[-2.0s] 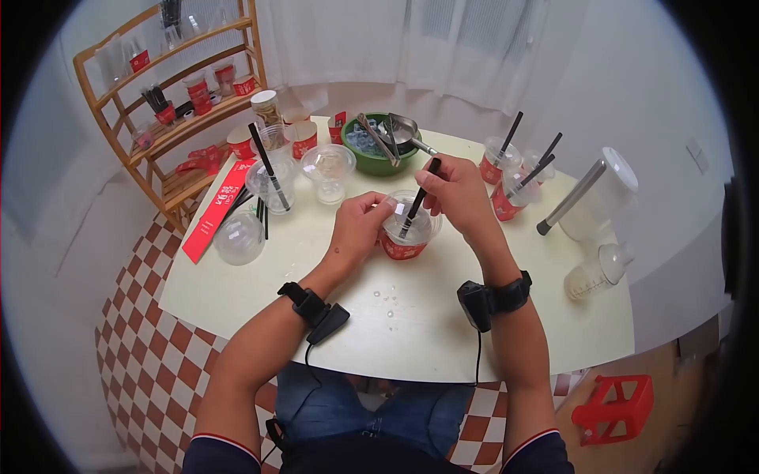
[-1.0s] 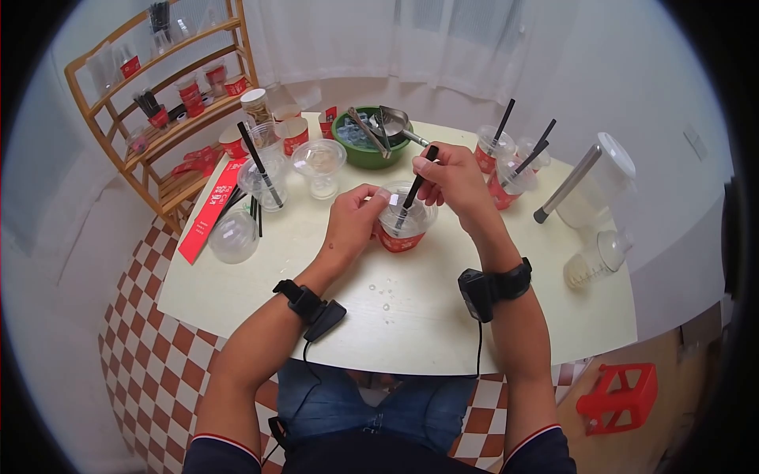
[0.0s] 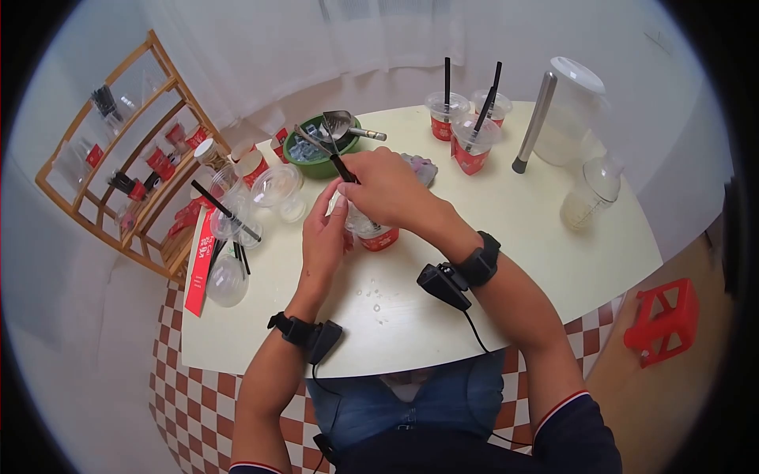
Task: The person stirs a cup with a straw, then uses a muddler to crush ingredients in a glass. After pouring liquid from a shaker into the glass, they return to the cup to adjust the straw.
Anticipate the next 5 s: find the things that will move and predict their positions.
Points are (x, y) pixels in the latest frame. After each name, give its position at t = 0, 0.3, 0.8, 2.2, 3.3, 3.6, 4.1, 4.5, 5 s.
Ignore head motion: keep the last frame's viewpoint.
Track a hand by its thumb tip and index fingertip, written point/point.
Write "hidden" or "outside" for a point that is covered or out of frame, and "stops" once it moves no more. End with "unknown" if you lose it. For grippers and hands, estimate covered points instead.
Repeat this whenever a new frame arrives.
black straw: (353, 186) (368, 185) (369, 185) (365, 199) (376, 188) (375, 189) (374, 192) (364, 191) (356, 196)
left hand: (346, 200)/(340, 183) (353, 201)/(350, 185) (359, 202)/(352, 184) (388, 224)/(372, 192) (388, 229)/(366, 189) (382, 235)/(366, 203) (387, 229)/(368, 189) (389, 228)/(369, 191) (386, 232)/(368, 197)
right hand: (347, 185)/(352, 180) (363, 179)/(367, 176) (382, 180)/(383, 168) (346, 175)/(345, 166) (365, 170)/(368, 172) (355, 205)/(348, 195) (366, 184)/(366, 181) (350, 164)/(354, 158) (361, 202)/(356, 193)

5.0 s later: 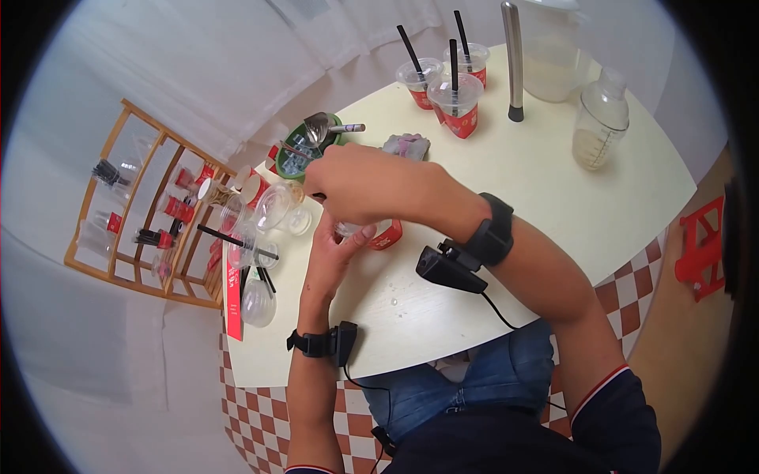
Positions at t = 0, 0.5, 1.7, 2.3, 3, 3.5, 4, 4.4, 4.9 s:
black straw: (330, 203) (350, 188) hidden (352, 190) stops
left hand: (375, 228)/(356, 195) (377, 224)/(353, 188) (364, 233)/(350, 210) (377, 226)/(356, 190) (373, 222)/(347, 189) (368, 220)/(345, 190) (370, 223)/(351, 201) (371, 220)/(346, 190) (369, 219)/(345, 190)
right hand: (338, 207)/(333, 199) (338, 174)/(348, 175) (324, 219)/(322, 209) (338, 181)/(346, 185) (339, 175)/(346, 182) (329, 187)/(333, 186) (317, 212)/(323, 207) (331, 170)/(342, 178) (327, 179)/(335, 177)

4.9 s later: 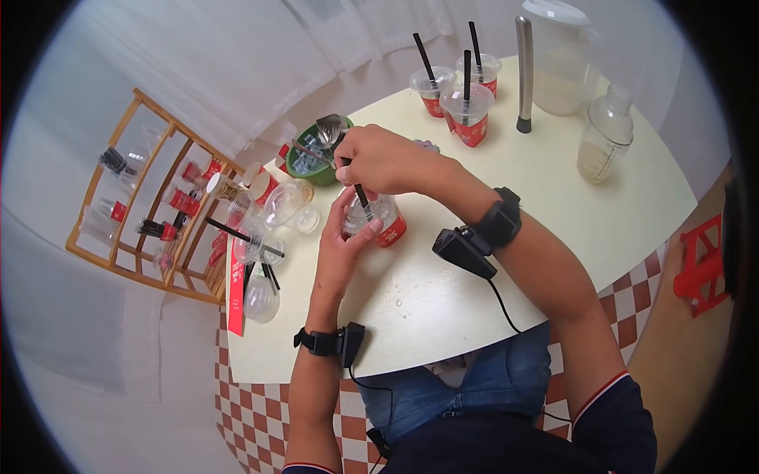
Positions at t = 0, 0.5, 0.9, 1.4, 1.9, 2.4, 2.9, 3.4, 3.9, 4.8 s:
black straw: (359, 192) (358, 189) (357, 186) (359, 175) (328, 194) (364, 178) (324, 210) (338, 185) (354, 181) (369, 157)
left hand: (380, 220)/(357, 191) (377, 225)/(366, 208) (380, 219)/(357, 188) (380, 217)/(358, 187) (374, 224)/(368, 207) (382, 219)/(361, 188) (380, 223)/(358, 195) (382, 222)/(362, 193) (377, 217)/(351, 185) (360, 208)/(315, 174)
right hand: (342, 179)/(349, 178) (332, 201)/(329, 198) (331, 165)/(340, 161) (338, 155)/(353, 163) (335, 206)/(340, 196) (347, 162)/(360, 173) (347, 217)/(347, 207) (337, 190)/(347, 187) (336, 178)/(349, 159) (484, 160)/(478, 155)

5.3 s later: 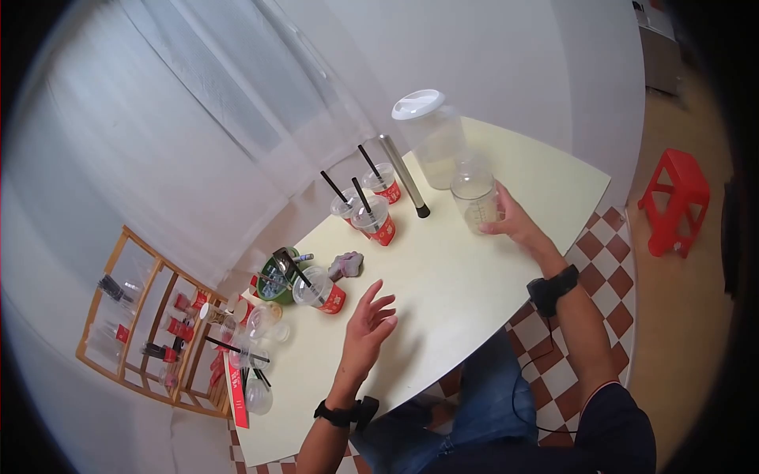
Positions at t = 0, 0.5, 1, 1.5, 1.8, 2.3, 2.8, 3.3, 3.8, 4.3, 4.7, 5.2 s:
clear shaker cup: (478, 206) (412, 267) (406, 274) (414, 270) (412, 266) (412, 271) (415, 267) stops
small clear shaker cap: (468, 164) (388, 230) (382, 236) (504, 209) stops
clear domed shaker lid: (472, 180) (399, 245) (396, 255) (402, 247) (403, 246) (402, 251) (401, 238) (465, 205) (492, 206) stops
steel muddler with black tip: (404, 175) (404, 175) (404, 175) (404, 175) (404, 175) (404, 175) (404, 175) (404, 175) (404, 175) (407, 173) (386, 194) (401, 233)
left hand: (396, 320)/(378, 283) (434, 278)/(382, 239) (431, 277)/(400, 251) (433, 278)/(400, 247) (433, 279)/(400, 245) stops
right hand: (479, 225)/(489, 179) (447, 263)/(435, 240) (382, 244)/(386, 224) (502, 218)/(508, 202) (454, 213)/(457, 188) (384, 247)/(393, 231) (391, 247)/(389, 231) (448, 200)/(457, 187) (469, 177)/(476, 156) (383, 154)/(381, 130) (354, 157)/(345, 125) (378, 213)/(365, 186)

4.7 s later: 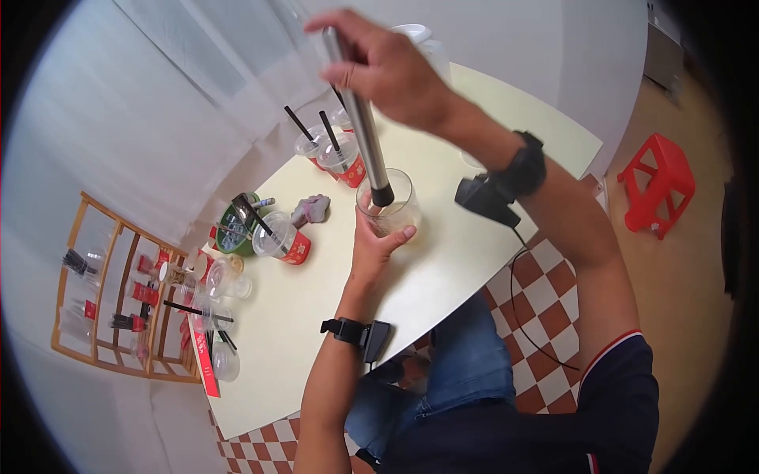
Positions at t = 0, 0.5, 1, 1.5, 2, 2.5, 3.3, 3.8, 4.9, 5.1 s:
steel muddler with black tip: (362, 122) (382, 177) (385, 178) (378, 173) (361, 187) (360, 178) (354, 182) (360, 177) (352, 184) (352, 182)
right hand: (325, 74)/(316, 38) (350, 147)/(336, 115) (357, 159)/(332, 114) (347, 149)/(322, 100) (349, 166)/(322, 126) (350, 165)/(328, 124) (352, 162)/(329, 121) stops

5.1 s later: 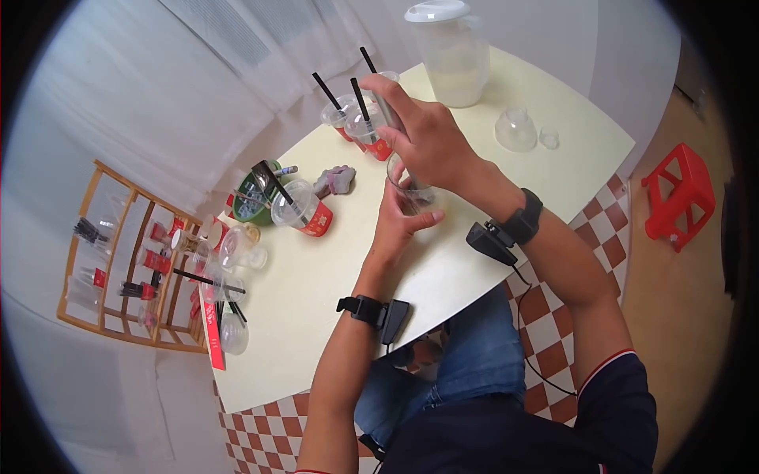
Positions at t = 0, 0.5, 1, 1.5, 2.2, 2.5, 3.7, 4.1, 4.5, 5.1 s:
steel muddler with black tip: (400, 139) (401, 122) (399, 141) (402, 139) (402, 141) (397, 144) (403, 136) (404, 139) (407, 129) (402, 142)
left hand: (448, 216)/(414, 159) (445, 218)/(409, 157) (446, 217)/(411, 158) (448, 217)/(411, 157) (450, 219)/(405, 151) (449, 217)/(412, 158) (448, 219)/(410, 155) (448, 219)/(403, 153) (450, 215)/(397, 152) (449, 216)/(409, 154)
right hand: (383, 131)/(367, 80) (382, 103)/(365, 40) (381, 135)/(367, 84) (383, 131)/(372, 77) (385, 132)/(371, 75) (381, 141)/(363, 91) (384, 138)/(376, 81) (386, 136)/(376, 80) (387, 120)/(379, 49) (382, 135)/(372, 78)

